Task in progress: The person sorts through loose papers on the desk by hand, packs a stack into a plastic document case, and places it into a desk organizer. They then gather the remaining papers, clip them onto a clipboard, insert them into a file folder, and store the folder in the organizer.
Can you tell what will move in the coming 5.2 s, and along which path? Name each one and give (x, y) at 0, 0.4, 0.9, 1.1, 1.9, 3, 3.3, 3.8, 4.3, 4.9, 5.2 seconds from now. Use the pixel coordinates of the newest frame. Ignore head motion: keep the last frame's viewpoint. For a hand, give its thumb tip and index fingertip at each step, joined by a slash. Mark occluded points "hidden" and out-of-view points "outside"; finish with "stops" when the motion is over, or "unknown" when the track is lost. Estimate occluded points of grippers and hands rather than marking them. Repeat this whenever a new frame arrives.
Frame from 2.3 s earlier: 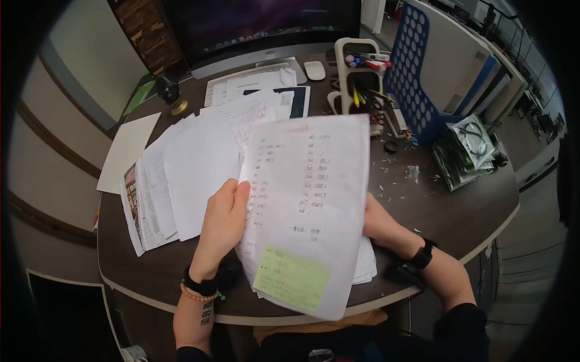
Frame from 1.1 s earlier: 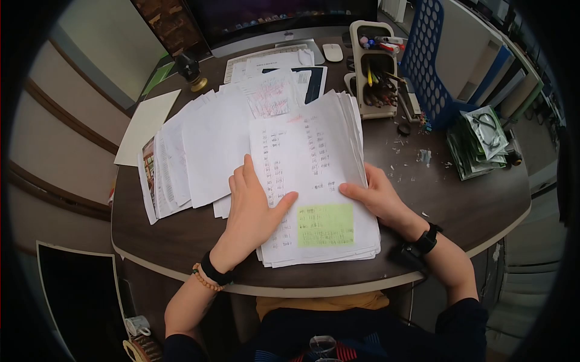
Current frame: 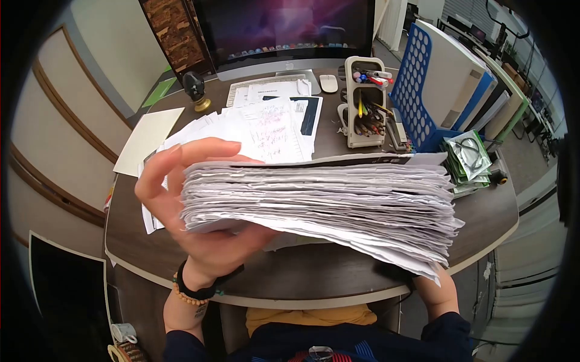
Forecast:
thick stack of papers: (322, 204) (323, 209) (315, 196) (309, 207) hidden (312, 203) (311, 199) (310, 219) (359, 245) (305, 217) (302, 218)
handwritten sheet with green sticky note: (317, 235) (321, 244) (313, 196) (308, 210) hidden (313, 203) (312, 196) (310, 219) hidden hidden hidden
blank white sheet: (207, 131) (207, 131) (207, 131) (207, 131) (207, 131) (213, 153) (218, 166) (235, 174) (299, 208) (298, 212) (293, 213)
left hand: (290, 223)/(179, 138) (277, 216)/(242, 176) (278, 172)/(256, 155) (299, 338)/(282, 270) outside/(308, 322) (220, 192)/(220, 191) (213, 193)/(210, 197) (233, 222)/(237, 204) (307, 275)/(314, 259) (323, 283)/(322, 262) (317, 287)/(322, 264)
right hand: (354, 228)/(354, 203) (352, 223)/(351, 200) (347, 216)/(338, 194) (333, 215)/(325, 197) unknown

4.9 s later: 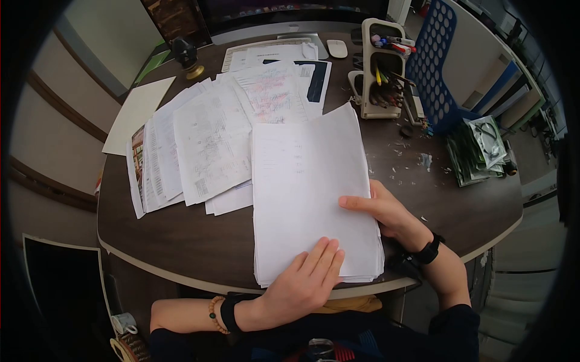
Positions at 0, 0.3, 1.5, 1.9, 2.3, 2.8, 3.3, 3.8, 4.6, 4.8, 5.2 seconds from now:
thick stack of papers: (315, 199) (312, 199) (311, 202) (312, 202) (373, 231) (315, 202) (310, 203) (310, 202) (368, 229) (369, 231) (361, 229)
technical drawing sheet: (213, 143) (213, 143) (208, 133) (172, 106) (305, 193) (308, 200) (309, 203) (310, 202) (371, 247) (370, 250) (359, 234)
highlighted text sheet: hidden hidden hidden (205, 137) (205, 137) (205, 137) (205, 137) (200, 134) (311, 198) (313, 202) (286, 191)
left hand: (335, 277)/(335, 252) (328, 280)/(334, 254) (210, 180)/(204, 179) (173, 162)/(173, 149) (304, 270)/(314, 253) (327, 277)/(332, 246) (241, 195)/(235, 163) (217, 185)/(218, 174) (322, 283)/(331, 264) (278, 221)/(262, 193) (233, 198)/(228, 198)
right hand: (350, 187)/(333, 187) (341, 203)/(333, 193) (346, 206)/(337, 191) (346, 205)/(337, 192) (346, 202)/(336, 189) (353, 177)/(336, 179) (342, 201)/(337, 190) stops

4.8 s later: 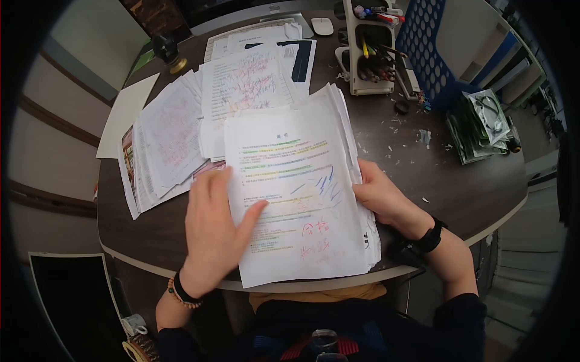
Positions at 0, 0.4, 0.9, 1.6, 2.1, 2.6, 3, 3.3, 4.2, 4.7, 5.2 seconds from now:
thick stack of papers: (364, 217) (356, 215) (321, 265) (351, 261) (305, 269) hidden hidden hidden hidden (305, 270) (307, 270)
technical drawing sheet: (367, 237) (353, 220) (359, 247) (355, 249) (358, 249) hidden hidden hidden hidden hidden hidden
highlighted text sheet: (295, 190) (268, 180) (253, 113) (241, 139) (251, 147) (256, 148) (256, 143) (245, 143) (247, 147) (242, 148) (253, 152)
left hand: (263, 212)/(244, 183) (216, 190)/(212, 191) (183, 165)/(175, 130) (227, 191)/(208, 135) (221, 173)/(205, 139) (213, 191)/(219, 157) (223, 190)/(232, 159) (222, 194)/(236, 162) (233, 209)/(239, 169) (240, 220)/(244, 176) (243, 218)/(245, 181)
right hand: (334, 185)/(324, 170) (332, 187)/(325, 173) (338, 187)/(329, 164) (341, 196)/(337, 172) (344, 201)/(338, 172) unknown

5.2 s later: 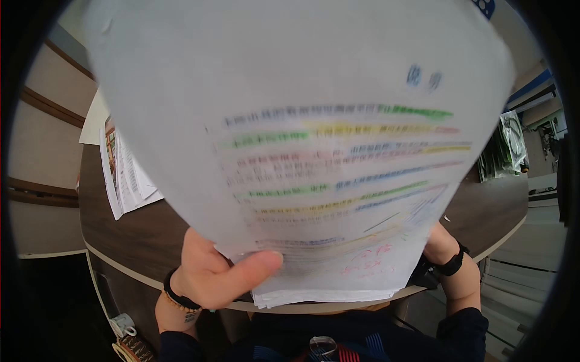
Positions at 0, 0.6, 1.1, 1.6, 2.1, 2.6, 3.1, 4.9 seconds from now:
thick stack of papers: (326, 296) (370, 299) (371, 298) (376, 300) (366, 295) (369, 293) (371, 290) hidden
highlighted text sheet: (322, 190) (313, 167) (314, 159) (313, 161) (313, 162) (302, 167) (286, 167) (281, 164)
left hand: (268, 259)/(271, 207) (192, 208)/(222, 161) (183, 203)/(218, 153) unknown
right hand: (377, 219)/(372, 190) (377, 217)/(374, 191) (362, 196)/(361, 172) (370, 201)/(369, 177) (377, 218)/(375, 192) (381, 221)/(379, 196) (378, 222)/(376, 198) unknown

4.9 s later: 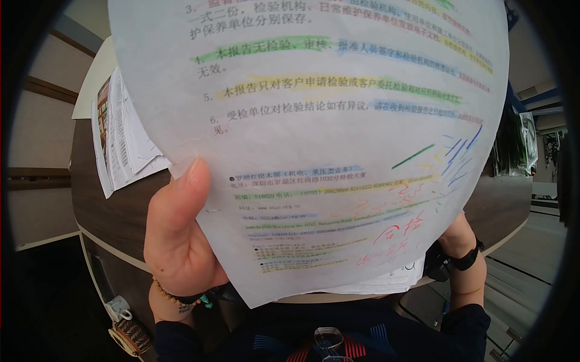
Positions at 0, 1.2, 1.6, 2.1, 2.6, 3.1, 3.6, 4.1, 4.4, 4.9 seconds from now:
highlighted text sheet: (317, 127) (316, 126) (319, 128) (317, 127) (313, 127) (311, 131) (294, 126) (293, 125) (292, 126) (301, 124)
left hand: (158, 173)/(220, 108) (162, 172)/(219, 114) (155, 175)/(223, 119) (149, 179)/(217, 120) (149, 177)/(212, 120) (150, 180)/(211, 124) (141, 185)/(204, 117) (132, 184)/(194, 113) (133, 184)/(189, 113) (149, 163)/(189, 115)

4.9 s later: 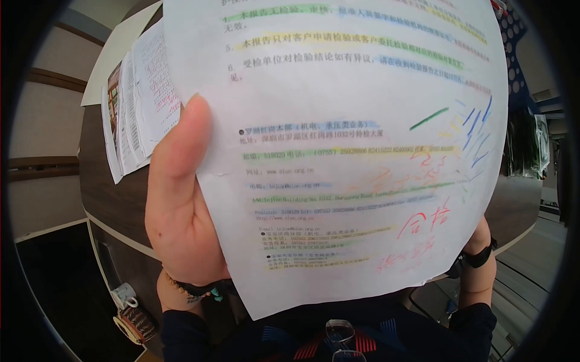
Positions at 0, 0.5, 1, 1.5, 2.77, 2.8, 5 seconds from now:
highlighted text sheet: (333, 104) (330, 108) (334, 109) (334, 111) (352, 125) (351, 125) (395, 253)
left hand: (164, 139)/(209, 91) (189, 156)/(217, 104) (178, 158)/(208, 106) (214, 152)/(215, 108) (187, 127)/(216, 84) (190, 128)/(211, 86) (319, 229)/(295, 163)
right hand: (461, 204)/(443, 187) (450, 193)/(433, 173) (445, 186)/(427, 163) (437, 187)/(423, 157) (423, 187)/(414, 160) (427, 186)/(416, 160) (469, 191)/(444, 160)

